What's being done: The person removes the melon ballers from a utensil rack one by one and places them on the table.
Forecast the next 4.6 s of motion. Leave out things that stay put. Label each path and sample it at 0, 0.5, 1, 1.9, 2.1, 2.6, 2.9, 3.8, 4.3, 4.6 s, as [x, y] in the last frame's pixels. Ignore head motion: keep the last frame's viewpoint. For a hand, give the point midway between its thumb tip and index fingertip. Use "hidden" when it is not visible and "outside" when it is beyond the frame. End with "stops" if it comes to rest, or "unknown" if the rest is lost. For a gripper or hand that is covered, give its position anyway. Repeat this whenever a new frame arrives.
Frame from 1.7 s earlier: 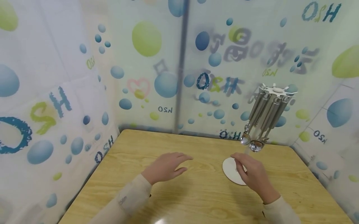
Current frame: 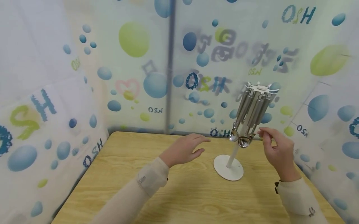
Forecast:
left hand: [204, 146] [212, 140] [223, 130] [232, 119] [236, 114] [243, 108] [244, 106] stops
right hand: [260, 131] [272, 115] [281, 95] [269, 89] stops

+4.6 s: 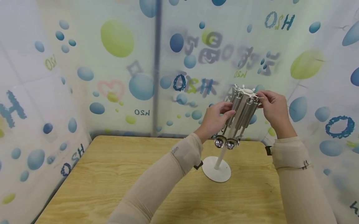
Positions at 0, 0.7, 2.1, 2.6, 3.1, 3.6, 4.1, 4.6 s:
steel melon baller: [229, 118] [229, 118] [207, 121] [200, 123] [192, 128] [184, 134] [187, 145] [192, 157]
left hand: [232, 108] [232, 108] [209, 111] [201, 113] [192, 117] [184, 124] [188, 132] [193, 143]

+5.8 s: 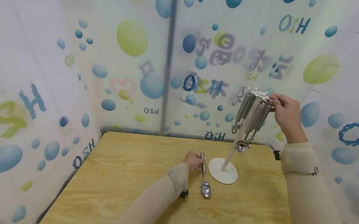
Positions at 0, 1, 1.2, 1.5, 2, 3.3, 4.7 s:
left hand: [202, 161] [201, 165] [201, 165] [199, 163] [207, 149] [250, 119] [254, 116]

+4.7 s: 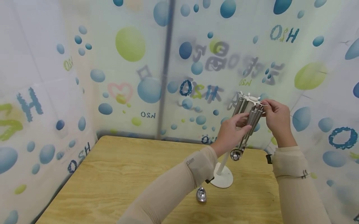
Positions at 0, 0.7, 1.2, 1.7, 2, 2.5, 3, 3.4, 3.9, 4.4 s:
steel melon baller: [246, 131] [237, 135] [228, 138] [222, 140] [217, 141] [210, 142] [202, 146] [196, 148] [192, 158] [190, 164]
left hand: [248, 120] [240, 123] [229, 126] [223, 128] [219, 130] [211, 130] [203, 134] [197, 137] [193, 144] [189, 149]

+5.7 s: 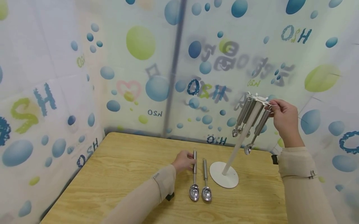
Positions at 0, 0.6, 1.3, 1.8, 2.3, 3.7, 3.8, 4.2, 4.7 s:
steel melon baller: [195, 175] [193, 172] [193, 171] [193, 172] [197, 188] stops
left hand: [193, 160] [192, 162] [191, 167] [191, 168] [191, 167] [241, 133] [244, 132] [249, 129] [254, 125]

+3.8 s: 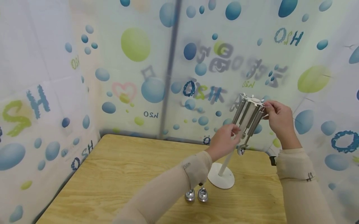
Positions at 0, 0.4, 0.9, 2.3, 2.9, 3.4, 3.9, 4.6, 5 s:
steel melon baller: [251, 130] [251, 130] [250, 128] [248, 133] [247, 133] [246, 133] [239, 135] [231, 137] [226, 138]
left hand: [238, 133] [243, 129] [248, 126] [252, 124] [252, 123] [251, 123] [245, 126] [236, 129] [230, 130]

